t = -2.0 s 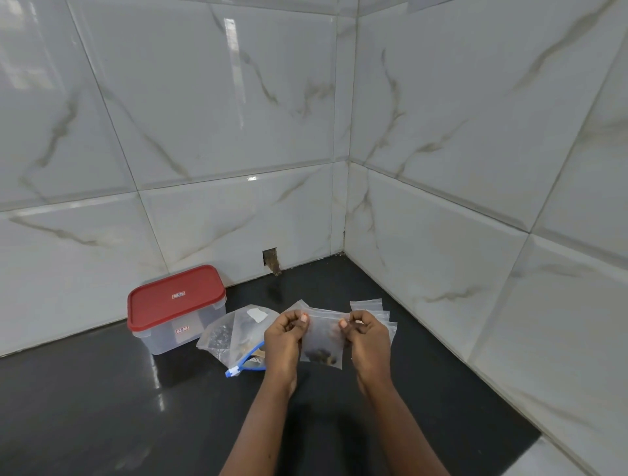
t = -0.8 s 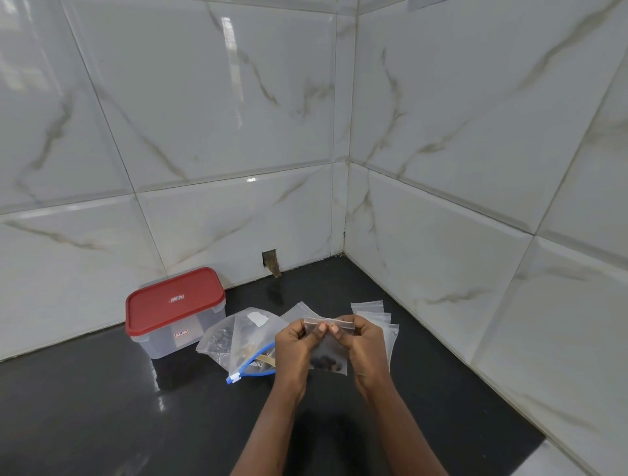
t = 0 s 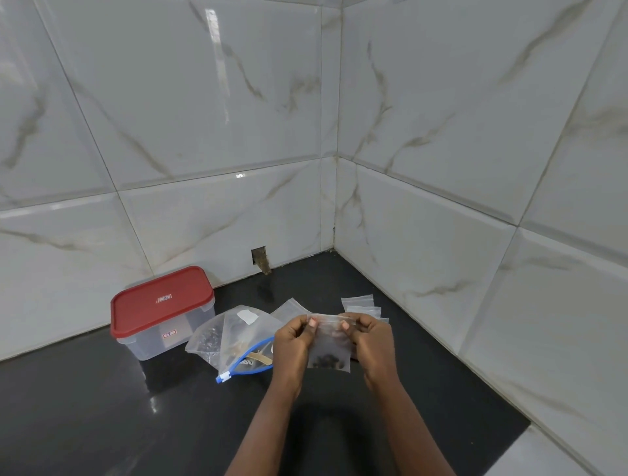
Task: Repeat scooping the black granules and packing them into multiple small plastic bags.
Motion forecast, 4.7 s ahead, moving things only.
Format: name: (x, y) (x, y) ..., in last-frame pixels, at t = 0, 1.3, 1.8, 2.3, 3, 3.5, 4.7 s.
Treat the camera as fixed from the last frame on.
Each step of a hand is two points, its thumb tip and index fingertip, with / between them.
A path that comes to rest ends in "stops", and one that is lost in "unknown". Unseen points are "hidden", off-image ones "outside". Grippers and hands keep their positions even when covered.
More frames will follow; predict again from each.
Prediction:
small clear zip bag: (331, 344) (371, 347) stops
small clear zip bag: (289, 310) (289, 310) (287, 300) (299, 274) (296, 287) (286, 299) (291, 308)
left hand: (315, 320)/(322, 321) (319, 302)/(309, 293) (294, 301)/(279, 301) (301, 282)/(302, 288) (291, 295)/(299, 296) (281, 298)/(288, 300) (293, 300)/(284, 308)
right hand: (341, 324)/(338, 320) (341, 310)/(339, 308) (304, 310)/(308, 307) (304, 291)/(304, 294) (294, 310)/(294, 301) (288, 303)/(289, 297) (299, 310)/(290, 298)

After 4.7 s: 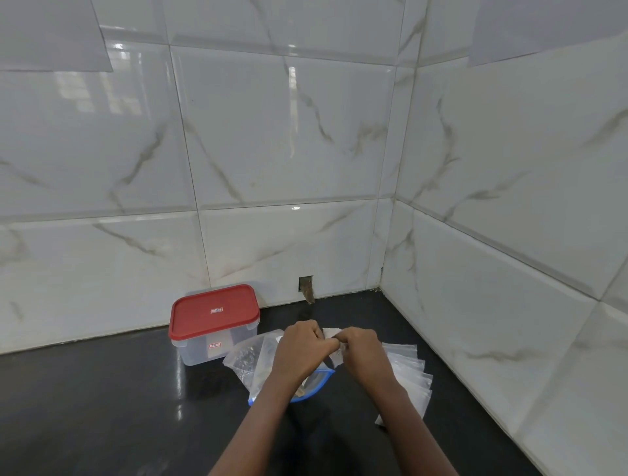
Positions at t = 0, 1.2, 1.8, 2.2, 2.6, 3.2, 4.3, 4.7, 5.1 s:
small clear zip bag: (334, 343) (301, 336) (269, 332) (258, 330) (272, 315) (294, 310) (311, 324) (313, 323) (307, 323)
large plastic bag with blue zipper: (258, 363) (292, 375) (284, 353) (283, 333) (301, 314) (320, 322) (323, 350) stops
small wooden spoon: hidden (293, 387) (278, 374) hidden hidden hidden hidden (316, 361) (308, 355)
left hand: (335, 335)/(326, 342) (314, 349)/(305, 313) (277, 342)/(269, 322) (253, 345)/(254, 321) (276, 321)/(269, 301) (292, 324)/(293, 295) (321, 329)/(309, 306) (324, 329)/(310, 306) (316, 327)/(305, 305)
right hand: (339, 347)/(331, 333) (338, 363)/(326, 363) (293, 380)/(289, 370) (307, 321)/(298, 322) (325, 311)/(317, 316) (341, 323)/(328, 334) (335, 356)/(329, 350) (333, 352)/(327, 351) (315, 347)/(313, 347)

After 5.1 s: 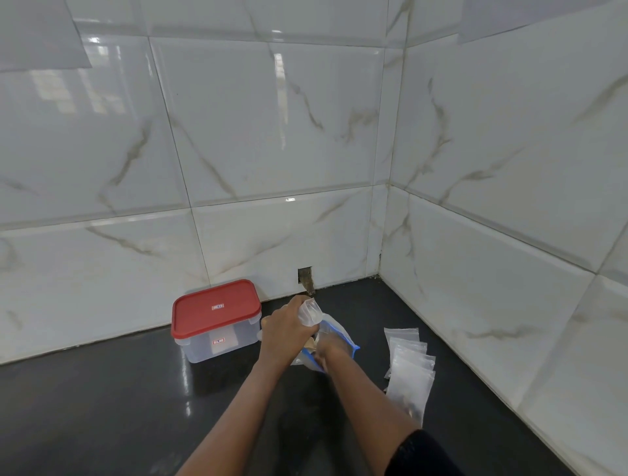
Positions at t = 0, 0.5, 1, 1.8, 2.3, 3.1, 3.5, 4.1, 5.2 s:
small clear zip bag: (309, 313) (303, 317) (300, 306) (293, 312) (294, 312) (289, 315) (293, 308) (285, 312) (284, 315)
large plastic bag with blue zipper: (324, 336) (317, 337) (317, 329) (308, 334) stops
small wooden spoon: (311, 344) hidden hidden (305, 347) (306, 349) (296, 342) (299, 345) (332, 331) (328, 305)
left hand: (318, 317)/(305, 295) (312, 323)/(300, 297) (305, 309)/(297, 290) (299, 318)/(290, 297) (300, 317)/(291, 298) (300, 320)/(287, 300) (301, 311)/(289, 294) (299, 321)/(285, 299) (299, 321)/(282, 301)
right hand: (318, 337)/(316, 337) (298, 336)/(307, 331) (311, 325)/(303, 332) (324, 334)/(326, 333) (324, 337)/(326, 334) (300, 334)/(295, 335) (316, 333)/(311, 332) (364, 331)/(351, 332) (355, 299)/(344, 296)

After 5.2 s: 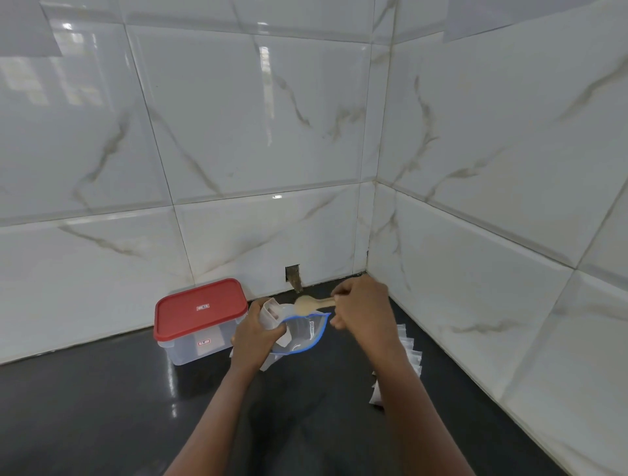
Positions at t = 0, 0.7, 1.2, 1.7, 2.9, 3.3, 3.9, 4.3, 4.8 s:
small clear zip bag: (272, 315) (265, 321) (263, 314) (264, 315) (271, 318) (274, 320) (309, 334) (304, 326) (271, 309)
large plastic bag with blue zipper: (295, 332) (288, 338) (290, 330) (289, 329) (295, 337) (296, 339) (269, 338) (267, 341) (292, 335)
small wooden spoon: (316, 304) (284, 354) hidden hidden (280, 348) hidden hidden hidden (304, 338)
left hand: (287, 320)/(270, 301) (282, 325)/(271, 309) (282, 316)/(267, 302) (277, 318)/(266, 301) (285, 322)/(273, 306) (287, 325)/(277, 307) (309, 333)/(313, 317) (310, 329)/(305, 309) (280, 312)/(272, 295)
right hand: (343, 297)/(333, 295) (301, 338)/(300, 335) (276, 325)/(267, 327) (280, 334)/(280, 342) (295, 342)/(294, 340) unknown

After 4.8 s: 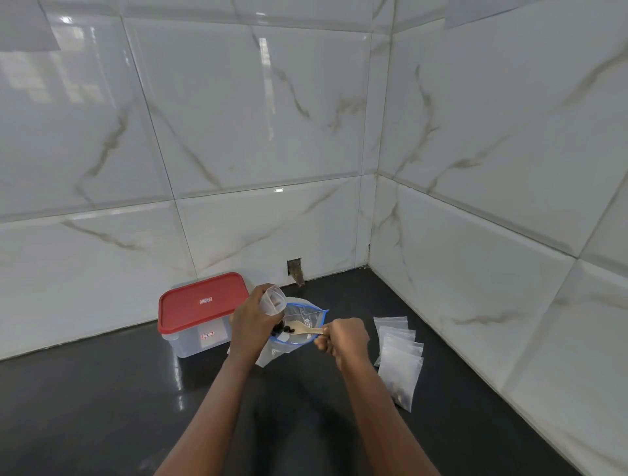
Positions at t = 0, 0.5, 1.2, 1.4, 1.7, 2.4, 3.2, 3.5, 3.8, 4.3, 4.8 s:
small clear zip bag: (273, 301) (273, 305) (272, 306) (265, 304) (261, 302) (272, 301) (273, 318) (265, 312) stops
large plastic bag with blue zipper: (293, 327) (295, 330) (295, 329) (290, 329) (280, 339) (296, 311) (296, 329) stops
small wooden spoon: (306, 330) (322, 304) (297, 293) (315, 303) (283, 310) hidden hidden hidden hidden hidden (278, 333)
left hand: (282, 304)/(273, 288) (288, 311)/(274, 290) (288, 311)/(268, 292) (279, 308)/(269, 291) (277, 304)/(265, 285) (284, 304)/(272, 282) (285, 321)/(275, 301) (277, 316)/(267, 294) stops
right hand: (334, 333)/(324, 333) (354, 306)/(343, 306) (317, 294)/(309, 281) (337, 296)/(326, 291) (299, 317)/(293, 312) (317, 308)/(310, 306) (296, 330)/(289, 330) (283, 330)/(287, 329) (283, 327)/(277, 329) (273, 329)/(274, 329) (284, 330)/(285, 332)

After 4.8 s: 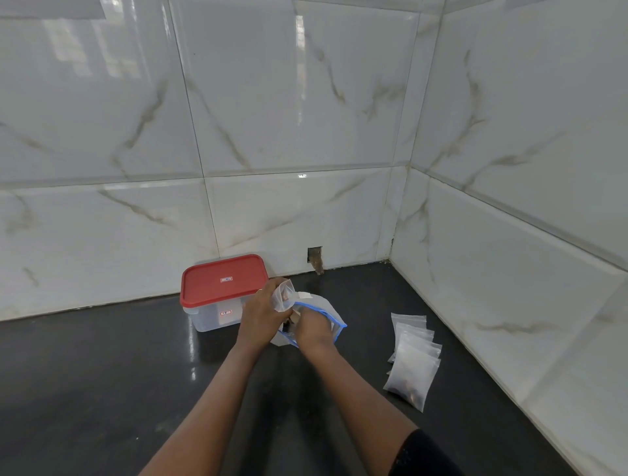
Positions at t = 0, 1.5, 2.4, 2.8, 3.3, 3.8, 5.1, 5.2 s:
small clear zip bag: (284, 296) (321, 314) (288, 286) (278, 286) (278, 289) (269, 286) (273, 281) (273, 281)
large plastic bag with blue zipper: (309, 315) (296, 323) (308, 315) (304, 315) (304, 317) (298, 312) (296, 307) (298, 307)
small wooden spoon: (294, 318) hidden (316, 314) (332, 297) (299, 274) (320, 284) (287, 313) (287, 313)
left hand: (295, 302)/(284, 279) (322, 312)/(322, 293) (298, 298)/(290, 273) (292, 301)/(279, 271) (297, 303)/(280, 275) (283, 293)/(269, 272) (285, 285)/(277, 268) (285, 285)/(276, 269)
right hand: (301, 316)/(301, 318) (293, 319)/(310, 317) (340, 319)/(330, 318) (361, 295)/(355, 296) (318, 265)/(309, 263) (346, 272)/(337, 279) (295, 296)/(285, 305) (288, 296)/(283, 304)

